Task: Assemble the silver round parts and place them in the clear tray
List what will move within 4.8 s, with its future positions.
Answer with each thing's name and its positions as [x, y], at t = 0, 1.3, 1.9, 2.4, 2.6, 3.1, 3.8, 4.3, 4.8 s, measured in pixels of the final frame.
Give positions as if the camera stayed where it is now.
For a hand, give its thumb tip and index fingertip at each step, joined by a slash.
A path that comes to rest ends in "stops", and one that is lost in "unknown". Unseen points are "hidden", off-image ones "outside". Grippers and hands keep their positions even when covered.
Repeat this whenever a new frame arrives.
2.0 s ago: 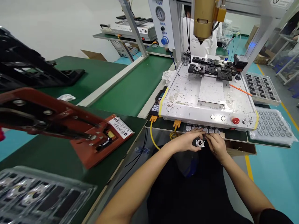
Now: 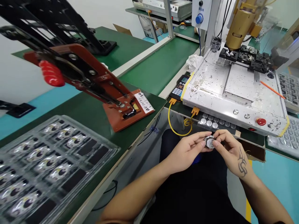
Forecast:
silver watch case: [210, 142] [207, 141] [204, 138] [201, 139] [201, 140] [200, 142] [194, 140] [167, 119] [137, 109]
round silver case back: [210, 143] [208, 140] [204, 137] [201, 138] [201, 139] [200, 141] [195, 139] [174, 115] [144, 107]
red-handled press lever: [51, 73] [51, 73] [51, 73] [51, 73] [51, 73] [51, 73] [51, 73] [46, 80] outside
left hand: [209, 143]/[214, 133] [206, 145]/[212, 128] [205, 142]/[206, 139] [201, 141]/[201, 141] [201, 141]/[201, 141] [201, 143]/[200, 145] [196, 139]/[196, 141] [87, 69]/[58, 99] [27, 64]/[39, 70]
right hand: [214, 141]/[216, 146] [210, 143]/[206, 140] [206, 139]/[205, 137] [202, 140]/[202, 139] [202, 141]/[201, 137] [202, 144]/[201, 139] [197, 147]/[190, 133] [175, 124]/[169, 108] [141, 113]/[140, 104]

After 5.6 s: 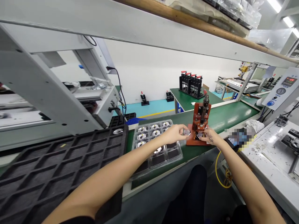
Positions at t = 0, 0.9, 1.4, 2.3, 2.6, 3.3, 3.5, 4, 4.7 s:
silver watch case with back: [186, 132] [179, 139] [196, 148] [206, 159] [205, 160] [217, 163] [218, 164] [226, 162] [229, 167]
red-handled press lever: [206, 94] [206, 111] [207, 115] stops
left hand: [189, 137]/[187, 133] [179, 145]/[181, 136] [193, 155]/[198, 145] [206, 168]/[209, 157] [206, 171]/[208, 158] [219, 171]/[218, 162] [219, 172]/[218, 161] [232, 165]/[223, 161] [232, 169]/[224, 167]
right hand: [198, 135]/[198, 132] [214, 106]/[203, 111] [213, 135]/[208, 130] [211, 158]/[206, 156] [209, 161]/[204, 157] [221, 168]/[216, 160] [222, 169]/[216, 160] [232, 166]/[228, 157] [237, 169]/[231, 162]

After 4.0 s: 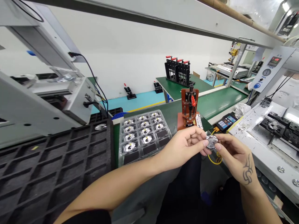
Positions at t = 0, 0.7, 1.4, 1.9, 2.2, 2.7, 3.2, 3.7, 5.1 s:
silver watch case with back: [212, 142] [214, 146] [223, 143] [226, 143] [226, 143] [226, 143] [226, 143] [225, 143] [68, 135]
left hand: [214, 143]/[207, 141] [214, 147]/[208, 146] [224, 148]/[215, 146] [227, 148]/[218, 147] [227, 148]/[217, 147] [226, 148]/[217, 147] [227, 148]/[218, 147] [227, 146]/[219, 148] [84, 127]/[79, 127]
right hand: [216, 145]/[213, 137] [220, 146]/[215, 141] [230, 147]/[228, 142] [234, 146]/[230, 142] [234, 146]/[229, 143] [233, 146]/[229, 140] [235, 146]/[231, 139] [233, 145]/[229, 137] [209, 162]/[209, 160]

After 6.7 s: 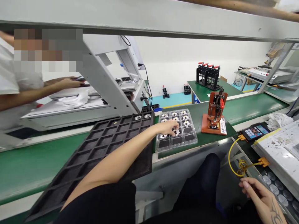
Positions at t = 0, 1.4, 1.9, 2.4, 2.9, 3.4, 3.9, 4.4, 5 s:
silver watch case: outside outside outside outside outside [272, 182] [272, 197] [274, 197] [280, 196]
round silver case back: hidden hidden hidden hidden hidden hidden [284, 200] [291, 207] outside
silver watch case: [176, 132] outside outside outside outside stops
left hand: [174, 135]/[176, 131] outside outside outside outside [271, 190]/[276, 181] [270, 207]/[278, 201] [274, 206]/[281, 200] [287, 211]/[284, 192]
right hand: [244, 184]/[240, 181] outside outside outside outside outside [286, 202]/[282, 194] [290, 223]/[282, 218] outside

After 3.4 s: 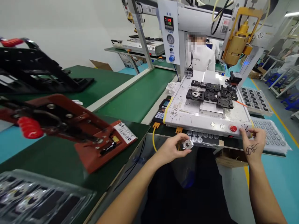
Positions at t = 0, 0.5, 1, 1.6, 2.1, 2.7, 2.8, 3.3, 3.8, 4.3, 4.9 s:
silver watch case: [188, 144] [196, 148] [196, 147] [193, 151] [191, 154] [190, 156] [190, 156] [191, 157] [191, 156] [183, 152] [179, 156]
round silver case back: hidden [201, 142] [203, 145] [206, 149] [202, 153] [192, 157] [191, 157] [192, 157] [191, 155] [183, 152] [178, 155]
left hand: [189, 151]/[189, 141] [197, 156]/[198, 147] [198, 153]/[199, 145] [196, 159]/[194, 145] [188, 154]/[193, 146] [188, 156]/[193, 146] [188, 157]/[193, 146] [190, 158]/[195, 147] [190, 161]/[193, 148] [183, 156]/[182, 152] [180, 159]/[179, 159]
right hand: [239, 132]/[244, 133] [201, 143]/[199, 139] [207, 152]/[205, 153] [206, 148]/[207, 149] [204, 150]/[206, 156] [195, 154]/[197, 159] [194, 154]/[197, 159] [195, 154]/[198, 159] [193, 157]/[195, 153] [185, 151]/[187, 152] [180, 156]/[184, 156]

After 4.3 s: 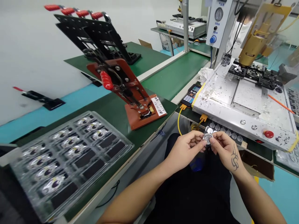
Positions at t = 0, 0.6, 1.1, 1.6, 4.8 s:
silver watch case: [208, 138] [204, 140] [203, 140] [190, 128] [144, 115]
round silver case back: [208, 138] [204, 139] [203, 139] [190, 128] hidden
left hand: [208, 142]/[207, 138] [206, 144]/[205, 143] [204, 142]/[203, 143] [149, 100]/[151, 101] outside
right hand: [210, 138]/[211, 139] [206, 140]/[208, 142] [205, 141]/[207, 139] [192, 135]/[186, 122] unknown

